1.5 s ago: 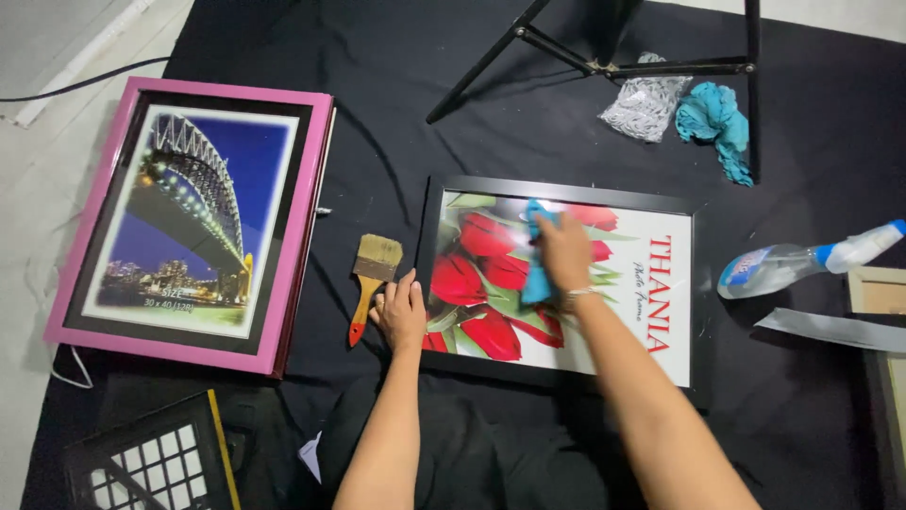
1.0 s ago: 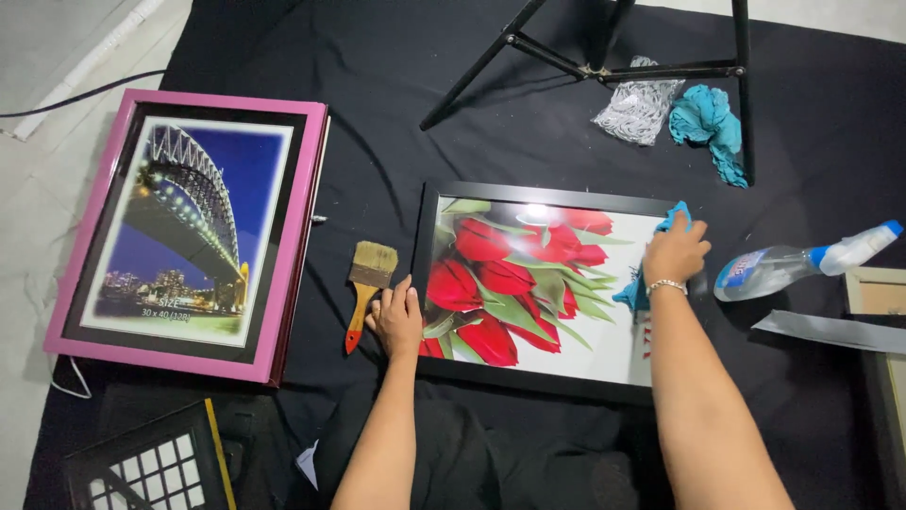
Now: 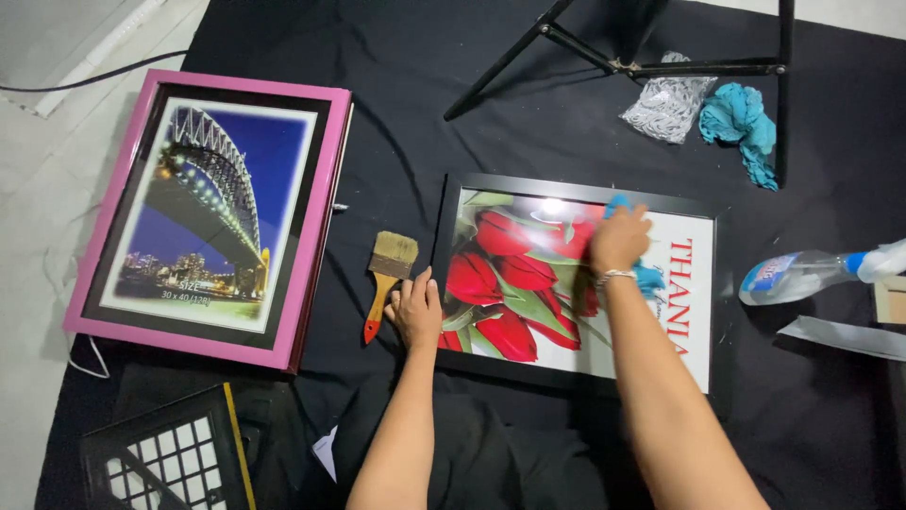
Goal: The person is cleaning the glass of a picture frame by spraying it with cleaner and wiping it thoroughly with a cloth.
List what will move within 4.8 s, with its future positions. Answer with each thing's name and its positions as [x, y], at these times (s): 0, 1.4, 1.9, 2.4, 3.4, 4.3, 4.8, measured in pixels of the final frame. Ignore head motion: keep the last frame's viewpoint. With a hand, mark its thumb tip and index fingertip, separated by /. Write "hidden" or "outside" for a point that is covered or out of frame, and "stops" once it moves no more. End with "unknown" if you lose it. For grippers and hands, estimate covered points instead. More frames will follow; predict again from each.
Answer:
blue wiping cloth: [630, 245] [479, 304] [508, 246] [531, 316] [581, 333] [625, 359] [661, 219]
right hand: [610, 222]/[618, 219] [468, 315]/[462, 311] [511, 243]/[507, 227] [546, 336]/[525, 323] [596, 340]/[578, 325] [644, 384]/[622, 365] [672, 232]/[669, 214]

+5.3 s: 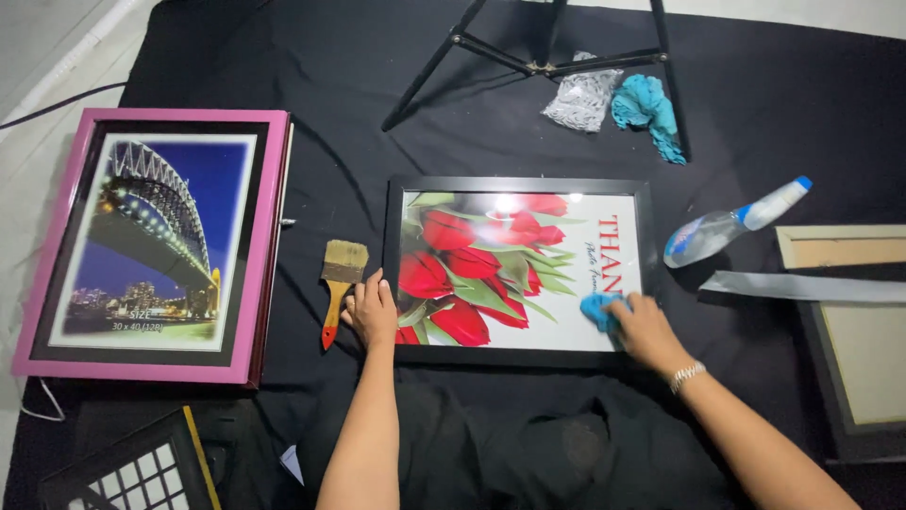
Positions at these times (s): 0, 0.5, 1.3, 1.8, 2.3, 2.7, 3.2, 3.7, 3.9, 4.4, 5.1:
blue wiping cloth: [600, 309] [537, 331] [439, 319] [397, 322] [511, 344] [574, 344] [415, 323] [494, 333] [569, 330] [502, 311] [514, 307]
left hand: [384, 283]/[381, 271] [387, 281]/[383, 268] [478, 348]/[452, 311] [426, 338]/[400, 326] [567, 338]/[570, 336] [611, 350]/[612, 343] [393, 343]/[414, 328] [531, 351]/[538, 336] [617, 352]/[626, 330] [495, 325]/[511, 313] [541, 305]/[546, 286]
right hand: [618, 329]/[610, 310] [549, 347]/[539, 335] [558, 331]/[554, 307] [636, 302]/[654, 288] [630, 295]/[652, 288] [656, 292]/[658, 289] [639, 296]/[653, 288] [645, 292]/[652, 286] [647, 291]/[653, 286] [643, 294]/[654, 276] [641, 287]/[652, 278]

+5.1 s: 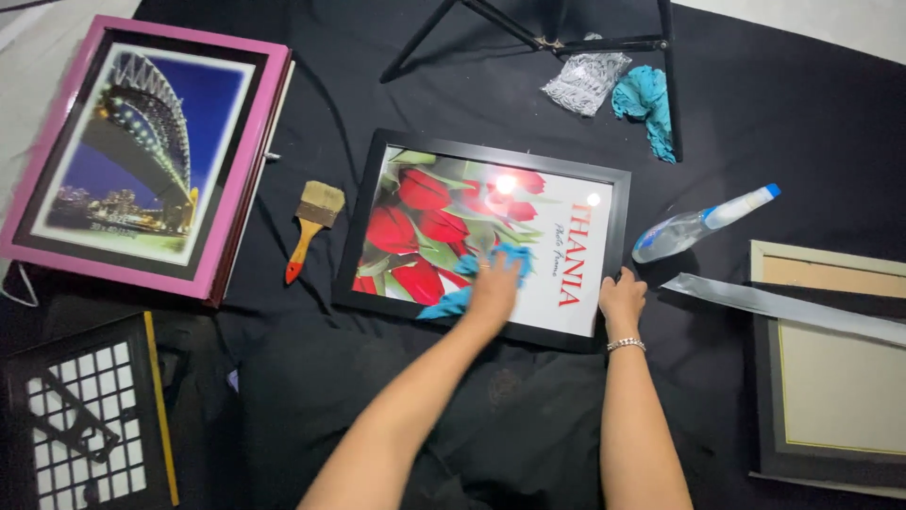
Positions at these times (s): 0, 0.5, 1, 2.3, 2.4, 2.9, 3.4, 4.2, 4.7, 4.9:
blue wiping cloth: [484, 276] [549, 280] [385, 225] [439, 224] [393, 212] [498, 233] [549, 218] [407, 185] [548, 221] [546, 227]
left hand: [511, 279]/[519, 262] [564, 283]/[572, 273] [384, 234]/[384, 207] [428, 225]/[436, 210] [386, 213]/[392, 196] [525, 239]/[531, 218] [538, 231]/[549, 221] [425, 178]/[425, 172] [595, 216]/[600, 203] [588, 235]/[596, 216]

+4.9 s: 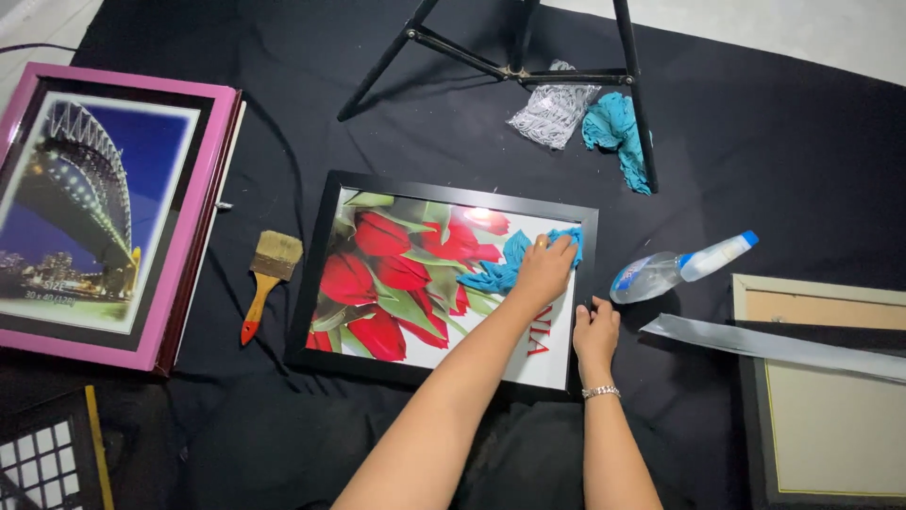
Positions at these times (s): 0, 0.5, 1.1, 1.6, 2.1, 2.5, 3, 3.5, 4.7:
blue wiping cloth: [522, 258] [507, 349] [518, 269] [496, 258] [455, 343] [490, 241] [470, 244] [432, 350] [386, 344]
left hand: [566, 266]/[573, 246] [542, 386]/[551, 381] [535, 275]/[547, 272] [516, 272]/[524, 259] [462, 355]/[477, 348] [480, 255]/[492, 236] [461, 265]/[471, 246] [436, 360]/[448, 345] [374, 357]/[390, 344]

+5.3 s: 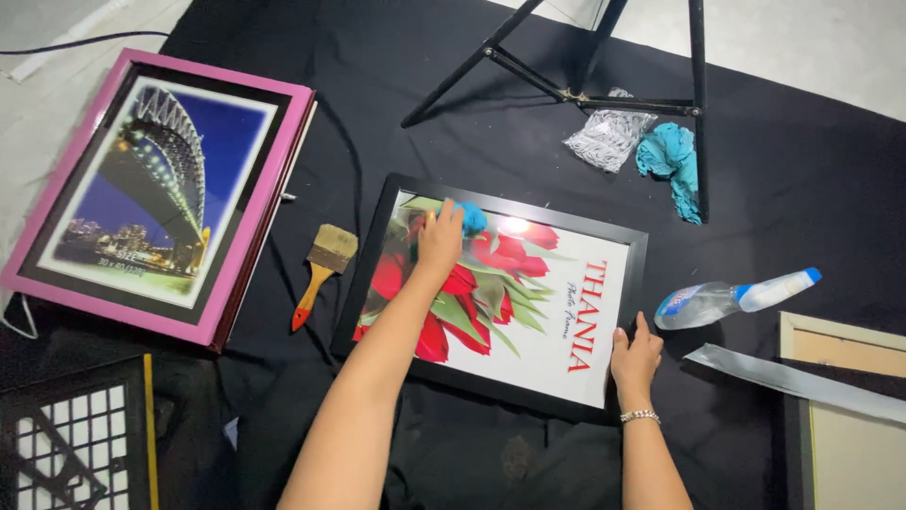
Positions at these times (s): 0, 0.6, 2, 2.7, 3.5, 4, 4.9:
blue wiping cloth: [462, 221] [431, 261] [415, 252] [397, 289] [484, 244] [574, 259] [502, 283]
left hand: [457, 229]/[459, 213] [433, 274]/[443, 254] [414, 266]/[420, 250] [398, 285]/[400, 278] [519, 244]/[525, 231] [596, 271]/[610, 266] [533, 285]/[542, 271]

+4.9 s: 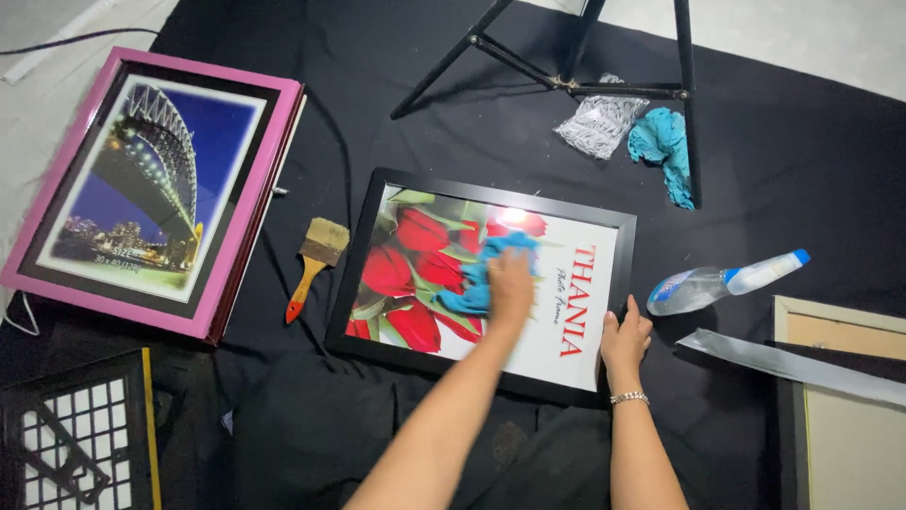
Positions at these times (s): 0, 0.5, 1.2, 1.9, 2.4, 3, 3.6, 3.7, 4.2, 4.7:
blue wiping cloth: [490, 269] [528, 280] [431, 272] [510, 296] [386, 267] [561, 335] [376, 288] [377, 289] [526, 316] [509, 327]
left hand: [521, 271]/[529, 256] [535, 298]/[547, 289] [448, 280]/[456, 266] [504, 320]/[519, 307] [393, 290]/[395, 268] [583, 347]/[592, 347] [369, 314]/[385, 292] [368, 315]/[386, 290] [541, 345]/[552, 333] [503, 336]/[516, 339]

